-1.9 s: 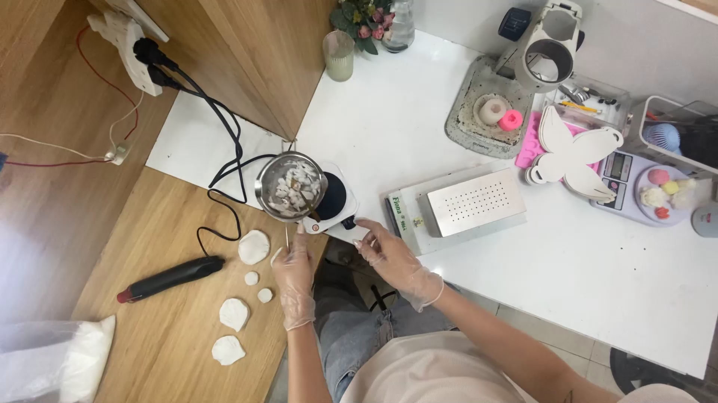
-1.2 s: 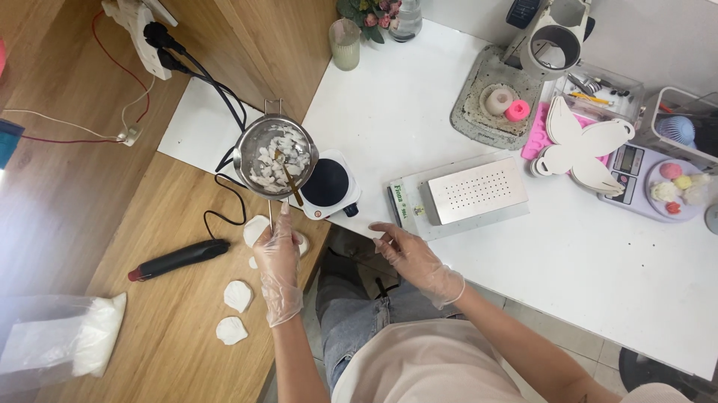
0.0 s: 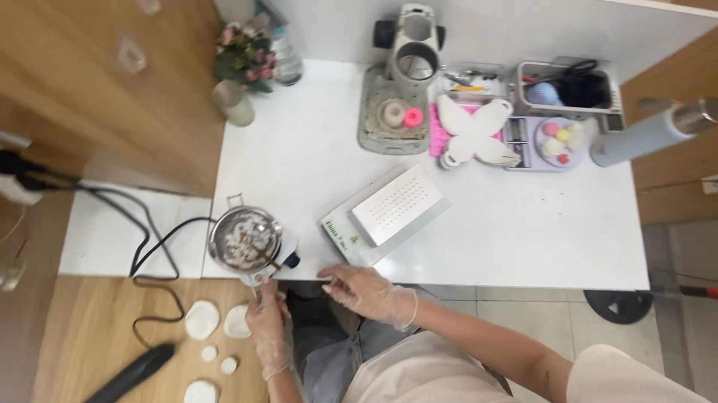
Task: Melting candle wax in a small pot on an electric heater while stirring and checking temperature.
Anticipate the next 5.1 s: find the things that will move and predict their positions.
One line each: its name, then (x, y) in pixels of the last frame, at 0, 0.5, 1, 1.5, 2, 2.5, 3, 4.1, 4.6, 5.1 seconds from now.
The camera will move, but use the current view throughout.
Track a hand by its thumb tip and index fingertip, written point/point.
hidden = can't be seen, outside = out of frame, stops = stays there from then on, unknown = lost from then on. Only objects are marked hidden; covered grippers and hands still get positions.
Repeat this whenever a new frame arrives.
small steel melting pot with wire handle: (245, 238) (248, 242) (240, 245) (240, 245) (240, 245) (240, 245) (247, 242) (189, 240) (117, 225) (178, 228)
small gold stirring spoon: (261, 253) (261, 253) (261, 253) (261, 253) (261, 253) (255, 263) (274, 250) (199, 212) (158, 147) (210, 158)
left hand: (266, 280)/(280, 299) (256, 288)/(260, 298) (241, 326)/(239, 326) (242, 366)/(247, 360) (236, 369)/(248, 364) (245, 329)/(247, 318) (266, 267)/(287, 277) (211, 275)/(244, 295) (125, 278)/(181, 299) (164, 280)/(214, 315)
right hand: (327, 289)/(323, 275) (330, 289)/(324, 276) (322, 309)/(313, 292) (302, 340)/(294, 321) (286, 378)/(282, 363) (260, 298)/(280, 270) (275, 274)/(293, 260) (195, 202)/(193, 193) (205, 120)/(223, 122) (208, 148)/(217, 137)

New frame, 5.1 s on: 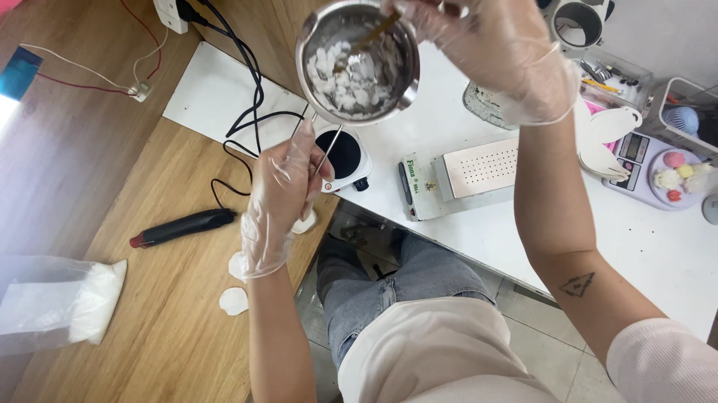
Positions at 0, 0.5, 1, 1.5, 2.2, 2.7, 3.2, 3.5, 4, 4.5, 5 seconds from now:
small steel melting pot with wire handle: (357, 63) (334, 146) (334, 145) (330, 148) (328, 150) (328, 148) (330, 148) (330, 148) (329, 147) (330, 144) (331, 137)
small gold stirring spoon: (371, 36) (336, 135) (338, 139) (344, 134) (348, 141) (344, 156) (349, 153) (342, 159) (339, 158) (336, 147) (341, 141)
left hand: (307, 120)/(324, 176) (317, 180)/(335, 210) (332, 184)/(343, 209) (343, 186)/(346, 207) (343, 185)/(349, 200) (344, 183)/(349, 206) (346, 183)/(351, 205) (348, 183)/(353, 204) (346, 182)/(351, 204) (344, 183)/(349, 209) (336, 189)/(318, 192)
right hand: (399, 8)/(407, 3) (337, 133)/(335, 130) (335, 136)/(335, 131) (354, 137)/(342, 127) (360, 143)/(354, 136) (355, 152)/(353, 153) (364, 150)/(365, 151) (352, 156)/(352, 156) (345, 158)/(342, 147) (341, 151)/(340, 147) (346, 150)/(350, 145)

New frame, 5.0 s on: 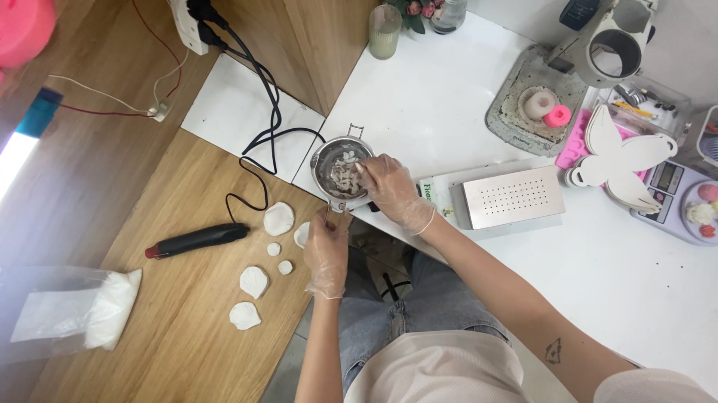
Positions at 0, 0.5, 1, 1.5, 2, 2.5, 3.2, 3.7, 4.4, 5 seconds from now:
small gold stirring spoon: (353, 166) (351, 173) (354, 177) (374, 170) (368, 170) (349, 174) (347, 175) (351, 172) (357, 173) (359, 170)
left hand: (347, 213)/(329, 214) (334, 215)/(320, 193) (336, 215)/(321, 192) (337, 220)/(316, 204) (332, 229)/(314, 204) (334, 231)/(318, 206) (338, 233)/(320, 206) (345, 229)/(329, 200) (342, 231)/(325, 211) (341, 229)/(325, 210)
right hand: (359, 173)/(363, 168) (358, 178)/(358, 173) (363, 186)/(364, 176) (381, 166)/(380, 165) (378, 173)/(374, 166) (368, 180)/(351, 169) (367, 183)/(351, 171) (369, 179)/(354, 164) (369, 181)/(358, 167) (367, 171)/(361, 163)

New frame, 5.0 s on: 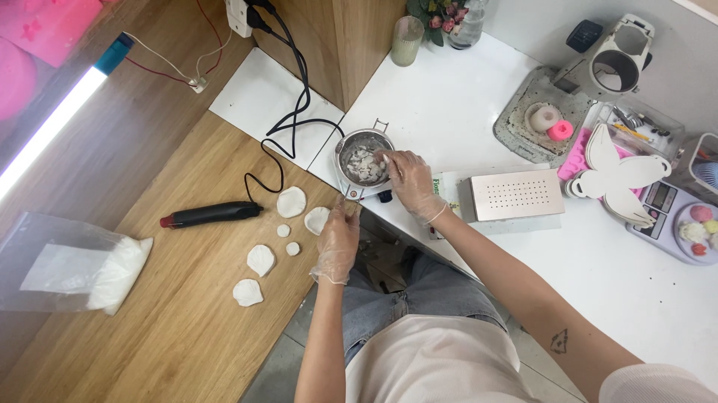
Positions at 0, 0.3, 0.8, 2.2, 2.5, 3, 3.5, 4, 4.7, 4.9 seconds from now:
small gold stirring spoon: (378, 159) (376, 158) (362, 169) (381, 146) (380, 144) (384, 158) (385, 154) (383, 145) stops
left hand: (355, 215)/(341, 197) (356, 214)/(340, 194) (355, 214)/(342, 195) (357, 212)/(336, 190) (357, 213)/(336, 192) (356, 212)/(335, 192) (358, 211)/(337, 191) (363, 211)/(341, 195) (372, 210)/(343, 195) (371, 211)/(340, 195)
right hand: (386, 160)/(380, 153) (385, 162)/(380, 156) (369, 181)/(364, 170) (402, 159)/(387, 148) (402, 157)/(387, 147) (404, 163)/(390, 151) (406, 160)/(390, 145) (399, 159)/(395, 140) (409, 165)/(391, 146) (407, 164)/(390, 144)

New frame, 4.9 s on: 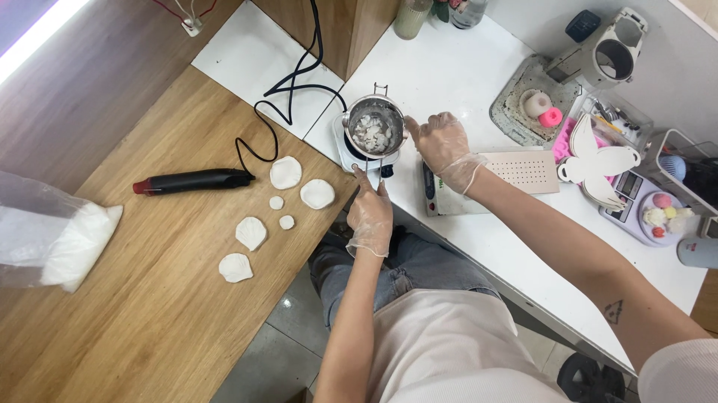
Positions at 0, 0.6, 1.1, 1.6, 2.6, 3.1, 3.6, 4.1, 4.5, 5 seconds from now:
small gold stirring spoon: (401, 121) (393, 126) (396, 120) (396, 124) (392, 119) (392, 137) (396, 129) (387, 129) (391, 126) (398, 124)
left hand: (383, 184)/(352, 167) (386, 185)/(356, 170) (390, 186)/(379, 198) (393, 183)/(387, 200) (393, 184)/(385, 203) (352, 179)/(340, 153) (352, 172)/(343, 145) stops
right hand: (425, 138)/(409, 116) (412, 139)/(409, 132) (411, 127)/(416, 131) (419, 136)/(416, 130) (403, 120)/(403, 114) (405, 141)/(405, 136) (401, 134)/(401, 122) (395, 133)/(393, 126) (396, 135)/(392, 126) (401, 123)/(401, 120)

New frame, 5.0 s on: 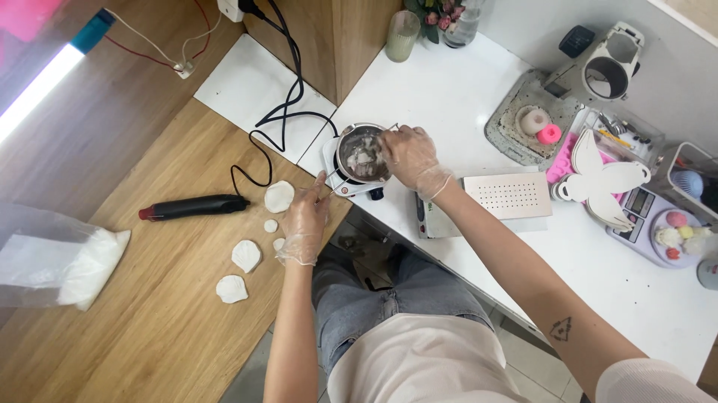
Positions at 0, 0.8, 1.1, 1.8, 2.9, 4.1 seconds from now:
left hand: (330, 199)/(325, 173) (326, 205)/(323, 176) (325, 207)/(320, 176) (326, 209)/(325, 178) (329, 203)/(306, 170) (329, 209)/(302, 178)

